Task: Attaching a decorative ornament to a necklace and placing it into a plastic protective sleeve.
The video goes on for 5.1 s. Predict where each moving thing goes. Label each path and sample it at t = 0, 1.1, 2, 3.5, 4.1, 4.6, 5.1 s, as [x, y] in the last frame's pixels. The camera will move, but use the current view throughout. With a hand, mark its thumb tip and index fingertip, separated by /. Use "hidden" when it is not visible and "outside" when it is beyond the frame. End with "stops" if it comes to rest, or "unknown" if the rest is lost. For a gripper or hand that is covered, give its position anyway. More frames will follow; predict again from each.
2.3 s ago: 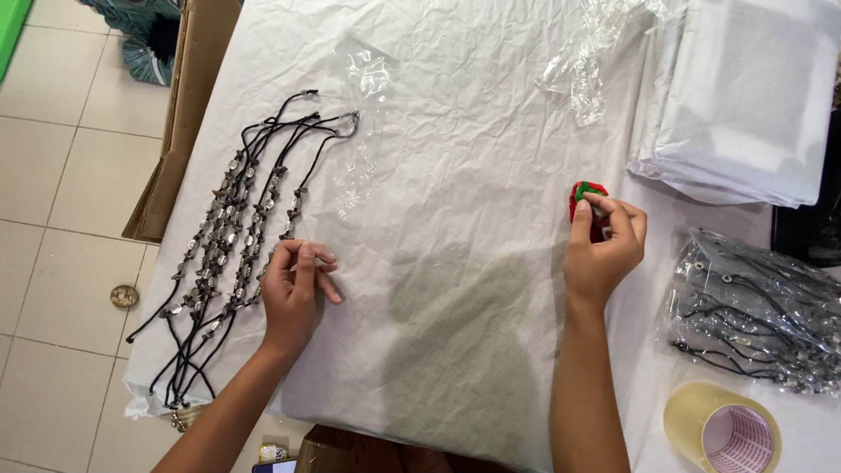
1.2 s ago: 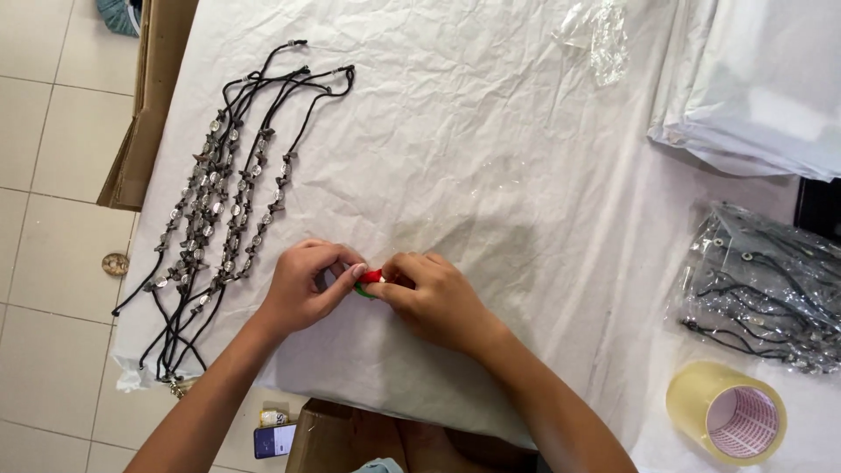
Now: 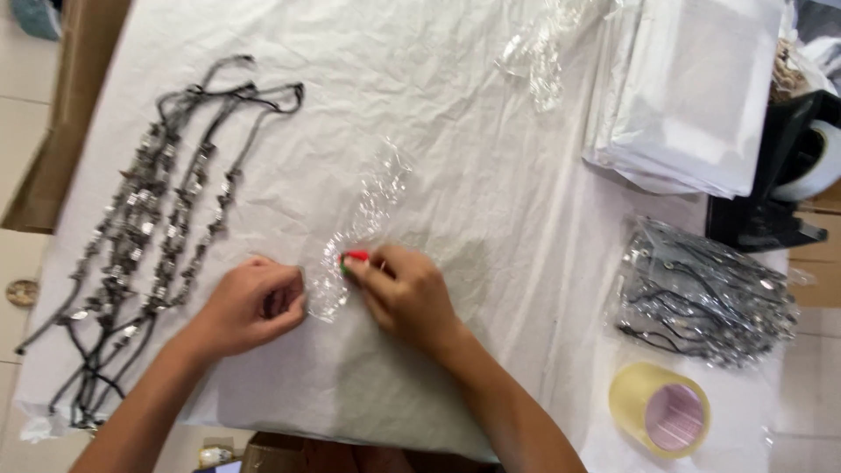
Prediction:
red and green patterned cloth: [355, 260] [386, 243] [509, 213] [481, 224] [503, 215] [497, 233] [500, 241]
clear plastic sleeve: [360, 230] [403, 238] [416, 246] [413, 249] [415, 246] stops
left hand: [308, 304]/[287, 309] [335, 310]/[351, 289] [322, 302]/[336, 287] [322, 303]/[336, 289] [320, 305]/[339, 286] stops
right hand: [358, 279]/[347, 266] [386, 260]/[383, 245] [512, 212]/[511, 199] [484, 224]/[478, 209] [503, 213]/[497, 205] [509, 215]/[505, 211] [511, 217]/[508, 206]

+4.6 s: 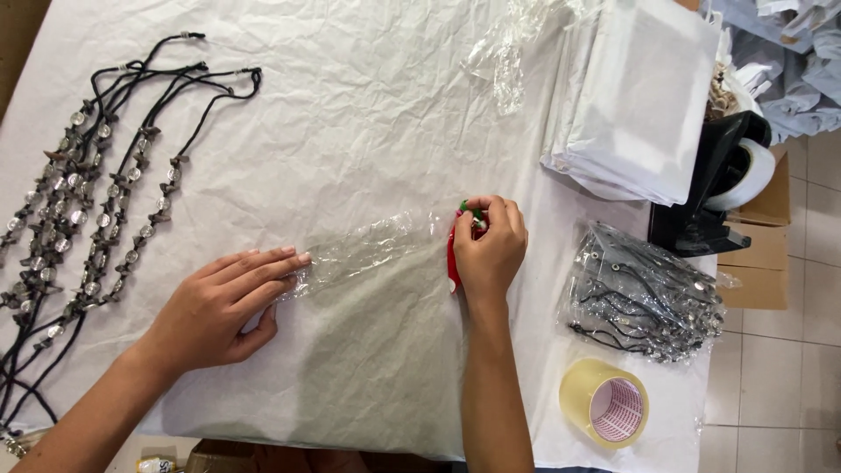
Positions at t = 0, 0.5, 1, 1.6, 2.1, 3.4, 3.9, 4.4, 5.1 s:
red and green patterned cloth: [460, 234] [463, 241] [466, 244] [476, 243] [477, 241] [364, 248] [427, 216] [446, 213] [440, 213]
clear plastic sleeve: [381, 247] [385, 248] [385, 246] [384, 245] [384, 238] [384, 223] [383, 238] [384, 246] [372, 246]
left hand: [272, 303]/[299, 284] [270, 302]/[298, 284] [274, 297]/[294, 279] [273, 294]/[290, 276] [270, 289]/[281, 274] [300, 284]/[309, 267] [299, 288]/[308, 279] [300, 296]/[314, 295] [289, 281]/[296, 280]
right hand: [472, 216]/[468, 212] [475, 219]/[472, 207] [483, 222]/[476, 205] [497, 219]/[489, 201] [499, 215]/[490, 199] [318, 276]/[314, 269] [420, 217]/[419, 209] [445, 205]/[440, 196] [428, 222]/[427, 215]

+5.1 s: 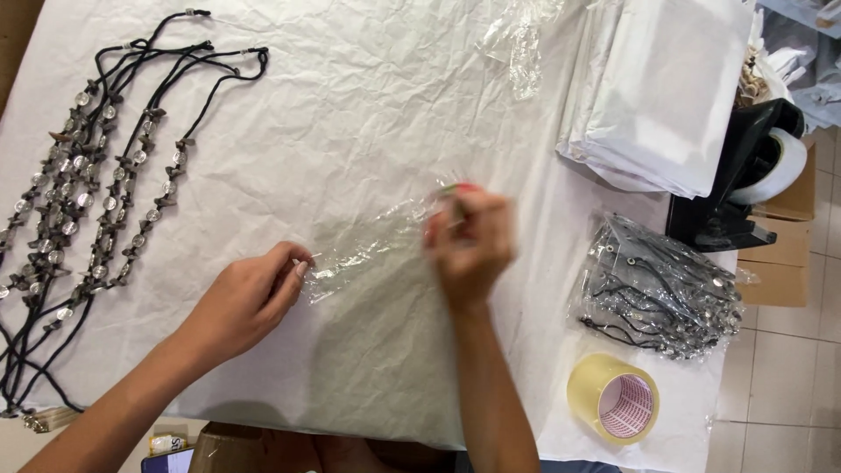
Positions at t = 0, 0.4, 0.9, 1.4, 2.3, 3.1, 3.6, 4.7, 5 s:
red and green patterned cloth: [453, 204] [398, 220] [463, 212] [342, 240] [334, 263] [311, 269] [319, 258] [369, 244] [361, 248]
clear plastic sleeve: [384, 236] [381, 254] [401, 244] [415, 229] [401, 232] [399, 236] [429, 232] [414, 228] [405, 232]
left hand: [299, 269]/[306, 268] [299, 272]/[302, 270] [301, 271]/[291, 260] [301, 268]/[298, 262] [305, 279]/[307, 267] [315, 290]/[308, 291] [305, 286]/[292, 270] [303, 287]/[311, 269] [306, 293]/[321, 270]
right hand: [441, 212]/[440, 205] [371, 251]/[371, 239] [449, 208]/[453, 204] [321, 285]/[313, 272] [390, 231]/[398, 207] [387, 231]/[395, 211] [316, 296]/[315, 253] [372, 240]/[382, 248] [346, 245]/[352, 238]

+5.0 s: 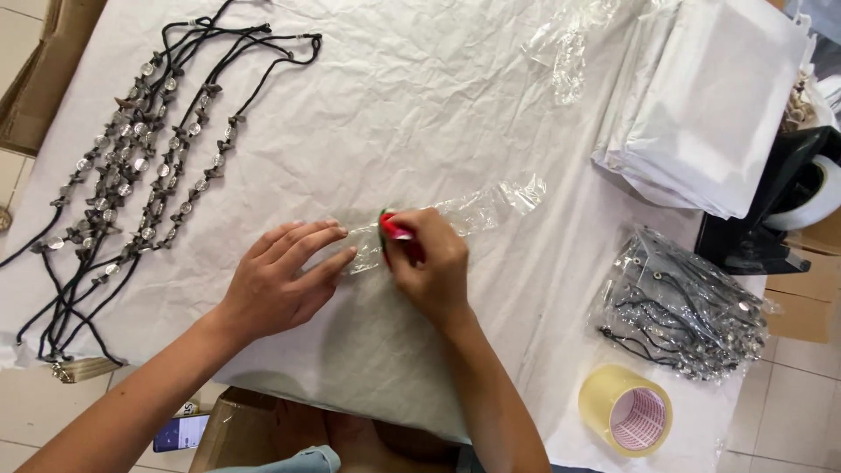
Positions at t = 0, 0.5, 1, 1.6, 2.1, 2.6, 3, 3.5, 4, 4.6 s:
red and green patterned cloth: [396, 233] [357, 255] [471, 217] [505, 206] [512, 208] [352, 258] [410, 233] [487, 211] [503, 210] [529, 210]
right hand: [382, 228]/[389, 222] [366, 262]/[362, 254] [464, 210]/[467, 203] [499, 202]/[506, 188] [508, 203]/[514, 190] [359, 263]/[361, 254] [408, 241]/[411, 229] [479, 210]/[480, 196] [499, 206]/[502, 194] [527, 200]/[536, 197]

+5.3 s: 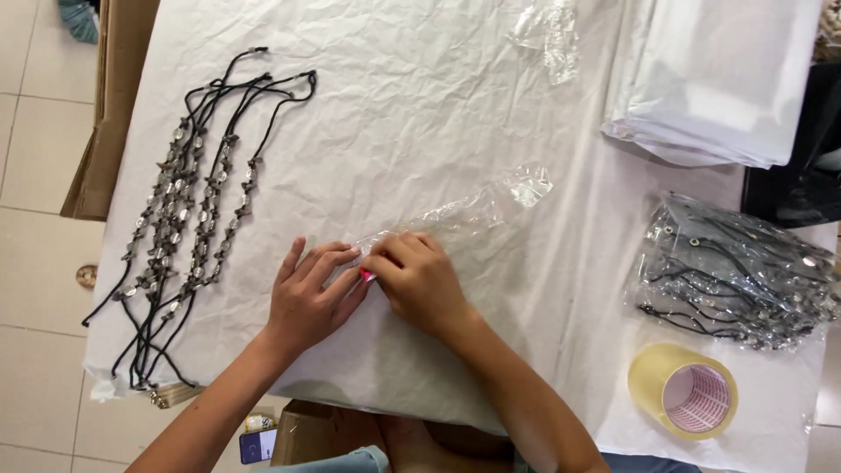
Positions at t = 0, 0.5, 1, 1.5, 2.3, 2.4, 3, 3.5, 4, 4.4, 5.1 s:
red and green patterned cloth: [368, 275] [466, 217] [513, 197] [536, 194] [369, 281] [390, 257] [437, 229] [460, 212] [485, 205] [517, 197] [546, 190]
clear plastic sleeve: [453, 214] [443, 218] [449, 218] [446, 222] [451, 221] [434, 198] [431, 202] [443, 209] [453, 218] stops
left hand: [366, 277]/[361, 270] [366, 276]/[362, 269] [365, 275]/[361, 270] [361, 267]/[356, 270] [354, 260]/[353, 273] [354, 262]/[352, 275] [364, 261]/[364, 233] [378, 283]/[402, 260] [362, 281]/[386, 265] [359, 277]/[382, 264] [355, 276]/[378, 267]
right hand: [372, 266]/[367, 264] [465, 215]/[465, 205] [508, 185]/[514, 179] [537, 184]/[541, 177] [377, 274]/[370, 267] [395, 262]/[389, 249] [438, 227]/[438, 214] [453, 215]/[450, 201] [488, 208]/[479, 194] [518, 194]/[513, 183] [540, 189]/[543, 179]

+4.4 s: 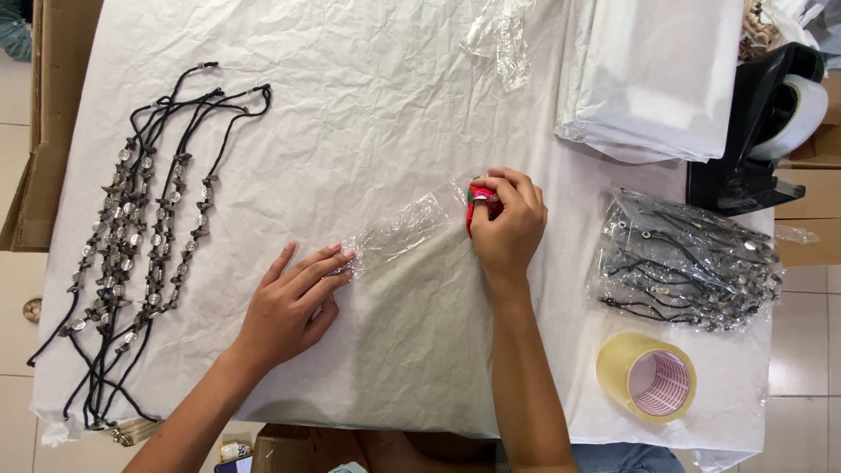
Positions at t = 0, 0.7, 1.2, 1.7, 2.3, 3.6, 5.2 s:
red and green patterned cloth: [481, 202] [508, 194] [510, 193] [552, 162] [570, 247] [352, 107] [334, 52]
clear plastic sleeve: [418, 226] [422, 223] [398, 254] [385, 253] [413, 227] [508, 258] [508, 259]
left hand: [328, 292]/[351, 277] [324, 291]/[346, 280] [315, 299]/[329, 292] [305, 285]/[302, 261] [349, 301]/[357, 275] [345, 125]/[341, 115] [63, 244]/[45, 226]
right hand: [481, 199]/[476, 189] [503, 193]/[504, 183] [516, 182]/[520, 174] [540, 187]/[577, 153] [574, 255]/[591, 235] [478, 325]/[488, 291] [636, 305]/[648, 287]

